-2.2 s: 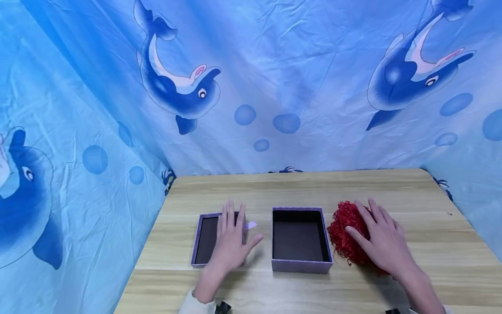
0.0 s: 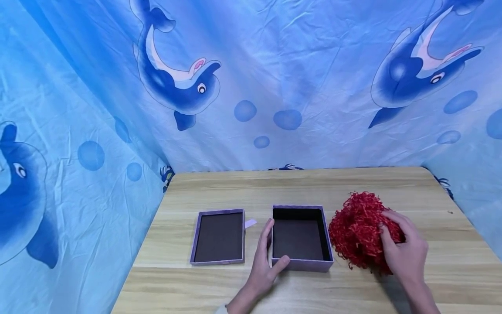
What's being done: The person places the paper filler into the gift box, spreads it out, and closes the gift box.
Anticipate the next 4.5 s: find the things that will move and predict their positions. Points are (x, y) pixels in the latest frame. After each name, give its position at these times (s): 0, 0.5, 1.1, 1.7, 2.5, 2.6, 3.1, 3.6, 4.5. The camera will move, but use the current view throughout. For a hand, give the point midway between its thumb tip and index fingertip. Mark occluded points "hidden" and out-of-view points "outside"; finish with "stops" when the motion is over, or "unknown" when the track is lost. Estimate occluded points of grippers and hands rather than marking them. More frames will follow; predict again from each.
clump of red shredded paper: (369, 224) (373, 219) (364, 214) (329, 211) (300, 231) (300, 232) (304, 233) (299, 234) (298, 234)
left hand: (276, 240) (267, 236) stops
right hand: (383, 221) (388, 215) (375, 209) (336, 207) (288, 229) (286, 230) (312, 215) (297, 224) (279, 224)

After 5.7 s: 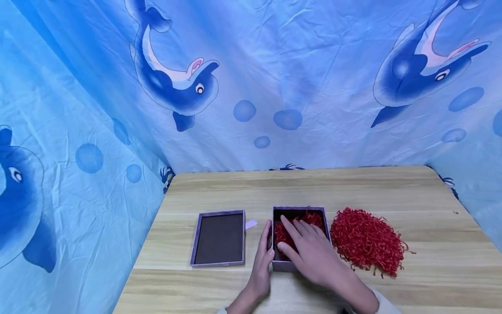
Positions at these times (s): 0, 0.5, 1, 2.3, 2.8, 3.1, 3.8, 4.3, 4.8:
right hand: (278, 231) (282, 223) (281, 228) (346, 217) (357, 216) (356, 220) (350, 231) (354, 237) (362, 231)

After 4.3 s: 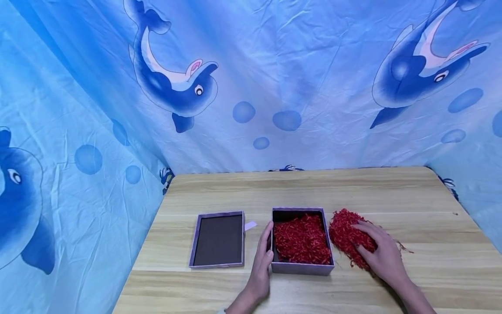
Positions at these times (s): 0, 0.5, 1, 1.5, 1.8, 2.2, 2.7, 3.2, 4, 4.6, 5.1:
clump of red shredded paper: (358, 238) (360, 236) (362, 229) (344, 217) (314, 228) (300, 235) stops
right hand: (354, 238) (361, 233) (368, 224) (352, 213) (315, 224) (287, 234) (282, 237) (331, 221) (287, 226) (283, 224) (325, 205)

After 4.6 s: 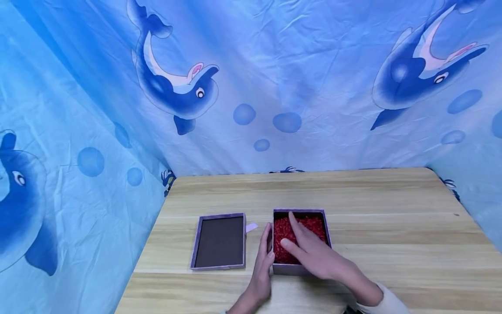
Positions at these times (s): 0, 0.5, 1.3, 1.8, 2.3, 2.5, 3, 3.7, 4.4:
right hand: (284, 226) (325, 206) (292, 218) (299, 213) (275, 228) (280, 229) (284, 226) (293, 222) (294, 233)

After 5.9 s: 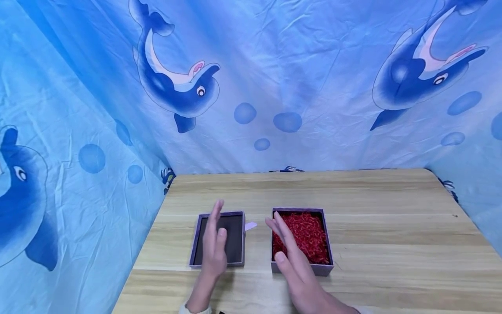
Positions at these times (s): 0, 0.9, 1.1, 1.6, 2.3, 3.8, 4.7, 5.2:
purple gift box lid with bow: (220, 239) (220, 239) (220, 239) (219, 239) (220, 236) (288, 217) (293, 208) (304, 201)
left hand: (215, 216) (177, 216) (180, 219) (179, 223) (178, 220) (241, 205) (246, 210) (245, 210)
right hand: (272, 235) (237, 235) (241, 234) (242, 234) (242, 235) (330, 217) (345, 208) (353, 204)

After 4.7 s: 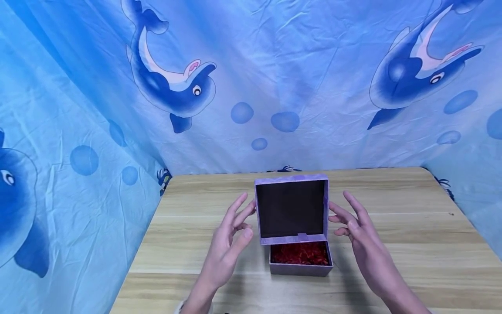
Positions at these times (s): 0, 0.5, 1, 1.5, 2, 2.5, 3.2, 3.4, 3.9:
purple gift box lid with bow: (292, 209) (303, 202) (299, 210) (297, 214) (300, 228) (301, 234) (301, 235) stops
left hand: (244, 212) (243, 212) (247, 214) (255, 219) (260, 232) (266, 237) (268, 245) stops
right hand: (344, 208) (352, 205) (350, 203) (340, 208) (341, 222) (338, 227) (336, 230) (337, 231) (332, 233)

